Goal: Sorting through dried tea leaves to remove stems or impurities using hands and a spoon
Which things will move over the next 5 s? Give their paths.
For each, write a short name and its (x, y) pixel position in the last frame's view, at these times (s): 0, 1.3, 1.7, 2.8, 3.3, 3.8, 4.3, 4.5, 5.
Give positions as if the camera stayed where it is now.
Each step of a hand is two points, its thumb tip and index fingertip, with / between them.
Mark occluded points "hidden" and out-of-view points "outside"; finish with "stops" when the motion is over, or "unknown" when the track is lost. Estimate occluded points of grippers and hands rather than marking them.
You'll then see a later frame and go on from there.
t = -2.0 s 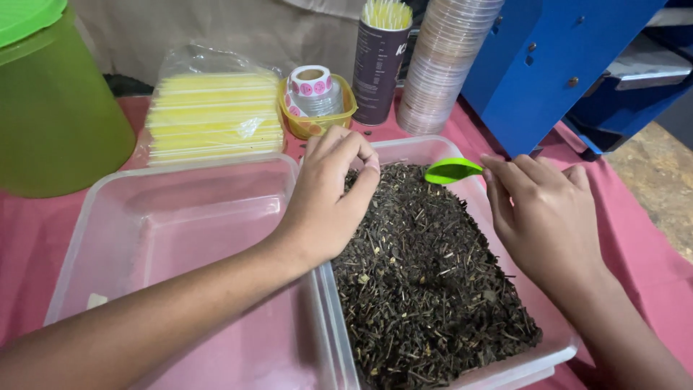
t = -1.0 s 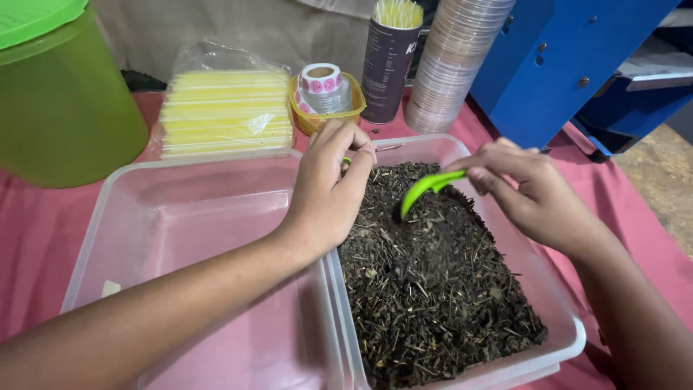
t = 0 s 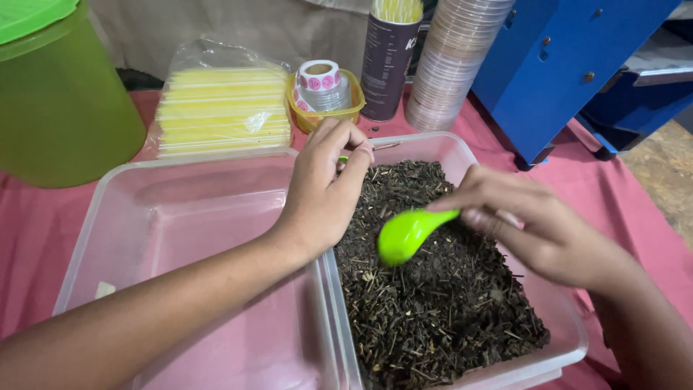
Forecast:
green plastic spoon: (422, 225) (488, 206) (480, 177) (483, 215) (489, 227) (515, 270) (524, 248) (519, 222) (491, 225)
right hand: (469, 221)/(429, 208) (479, 210)/(471, 217) (490, 180)/(496, 174) (509, 230)/(483, 212) (503, 238)/(495, 226) (538, 266)/(529, 266) (491, 264)/(493, 279) (486, 232)/(486, 244) (523, 223)/(486, 201)

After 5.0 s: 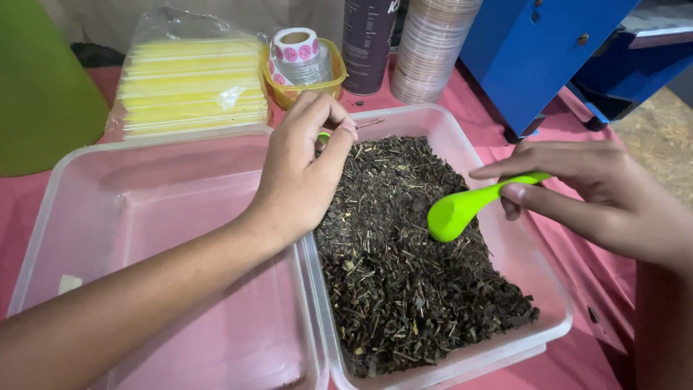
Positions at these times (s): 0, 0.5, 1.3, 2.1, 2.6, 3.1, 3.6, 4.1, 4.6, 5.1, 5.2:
green plastic spoon: (476, 202) (512, 304) (459, 211) (439, 240) (431, 226) (427, 234) (462, 149) (441, 173) (428, 202) (439, 258) (444, 262)
thin brown tea stem: (369, 124) (370, 124) (372, 124) (370, 124) (376, 129) (400, 169) (393, 148) (396, 146) (403, 157) stops
left hand: (352, 126)/(349, 141) (354, 128)/(348, 143) (354, 127)/(350, 142) (352, 129)/(348, 142) (355, 136)/(353, 141) (380, 176)/(374, 167) (375, 150)/(371, 164) (377, 154)/(368, 152) (383, 169)/(374, 163) (390, 164)/(382, 161) (390, 162)/(382, 164)
right hand: (509, 198)/(471, 176) (537, 267)/(508, 283) (517, 192)/(470, 199) (494, 202)/(440, 228) (468, 206)/(441, 202) (464, 210)/(430, 219) (510, 137)/(487, 129) (463, 178)/(461, 170) (457, 195)/(451, 195) (473, 244)/(439, 235) (481, 239)/(444, 241)

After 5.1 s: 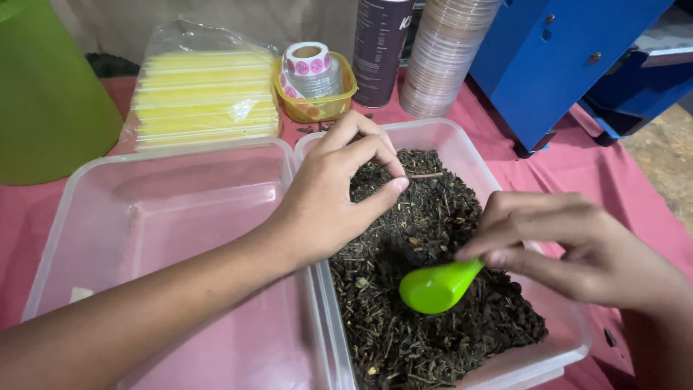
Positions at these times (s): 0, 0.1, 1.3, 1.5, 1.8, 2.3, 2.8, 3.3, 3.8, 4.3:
green plastic spoon: (455, 278) (459, 283) (487, 193) (482, 170) (475, 181) (480, 190) (471, 184) stops
thin brown tea stem: (424, 175) (422, 173) (420, 167) (415, 163) (415, 163) (424, 189) (437, 222) stops
left hand: (404, 181)/(396, 178) (405, 179)/(396, 181) (400, 173)/(393, 170) (397, 172)/(390, 171) (397, 172)/(390, 171) (406, 191)/(398, 191) (421, 224)/(412, 217) (425, 224)/(411, 219) (427, 225)/(408, 227) (425, 222)/(408, 223)
right hand: (489, 265)/(454, 254) (496, 258)/(459, 260) (522, 169)/(510, 172) (496, 175)/(510, 166) (483, 194)/(503, 180) (490, 184)/(511, 174) (448, 233)/(459, 212) (456, 233)/(456, 222) stops

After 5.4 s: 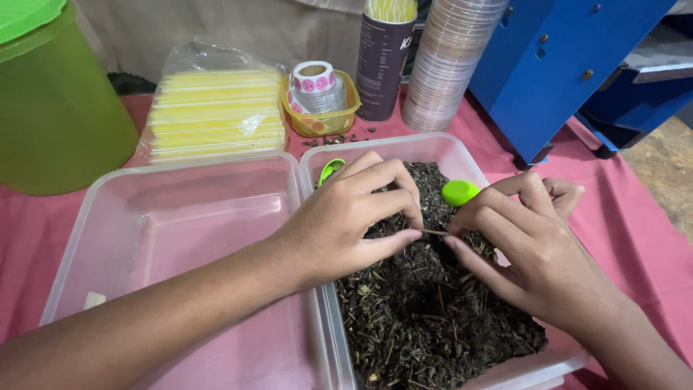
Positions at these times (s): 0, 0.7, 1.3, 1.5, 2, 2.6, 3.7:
left hand: (423, 235)/(414, 227) (424, 222)/(413, 220) (430, 263)/(424, 237) (427, 275)/(454, 244) (421, 274)/(445, 256) (420, 272)/(453, 244) (421, 249)/(445, 225)
right hand: (450, 245)/(452, 234) (447, 252)/(446, 242) (451, 252)/(449, 238) (457, 233)/(458, 229) (458, 230)/(463, 229) (456, 245)/(460, 234) (464, 233)/(466, 224)

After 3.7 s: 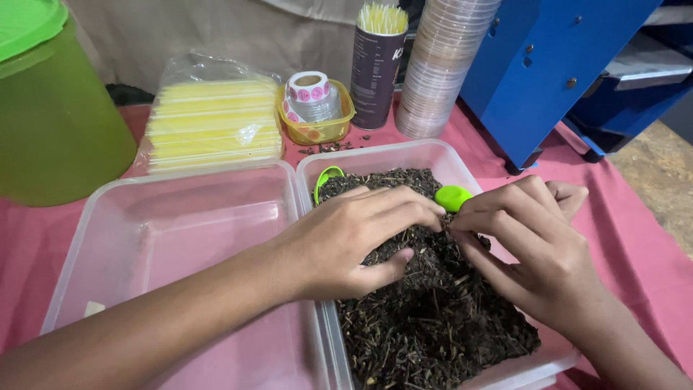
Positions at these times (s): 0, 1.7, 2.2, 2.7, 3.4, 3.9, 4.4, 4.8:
green plastic spoon: (458, 200) (458, 200) (458, 200) (458, 200) (458, 200) (458, 200) (458, 200) (471, 211)
left hand: (414, 253)/(437, 230) (418, 263)/(444, 228) (413, 264)/(442, 229) (416, 265)/(444, 233) (282, 285)/(275, 273) (227, 291)/(206, 282) (241, 281)/(224, 263) (349, 245)/(320, 241)

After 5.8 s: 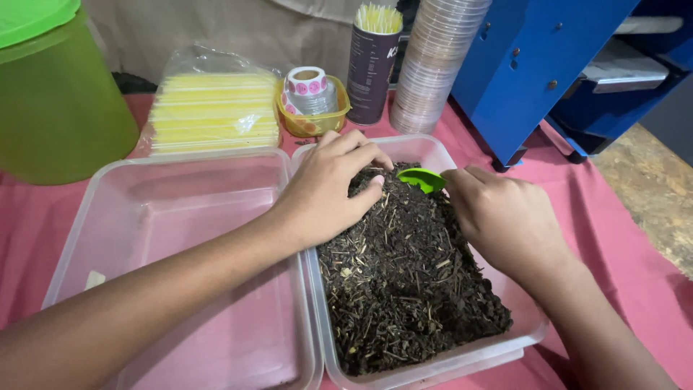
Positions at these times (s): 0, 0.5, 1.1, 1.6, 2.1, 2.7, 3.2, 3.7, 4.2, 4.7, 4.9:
green plastic spoon: (433, 181) (443, 188) (438, 186) (438, 186) (438, 186) (438, 186) (437, 185) (432, 206) (414, 205) (420, 249) (417, 242)
left hand: (379, 181)/(390, 169) (396, 206)/(405, 184) (396, 210)/(406, 188) (404, 216)/(409, 192) (410, 223)/(409, 212) (406, 198)/(395, 198) (392, 175)/(377, 187) (390, 172)/(378, 177) (392, 180)/(382, 179) (392, 176)/(375, 181) (393, 178)/(376, 184)
right hand: (455, 192)/(460, 194) (459, 203)/(458, 200) (455, 255)/(440, 247) (440, 233)/(429, 223) (420, 235)/(419, 221) (448, 191)/(454, 164) (463, 190)/(457, 187) (433, 208)/(440, 212) (436, 213)/(427, 201) (447, 242)/(430, 243) (442, 237)/(439, 241)

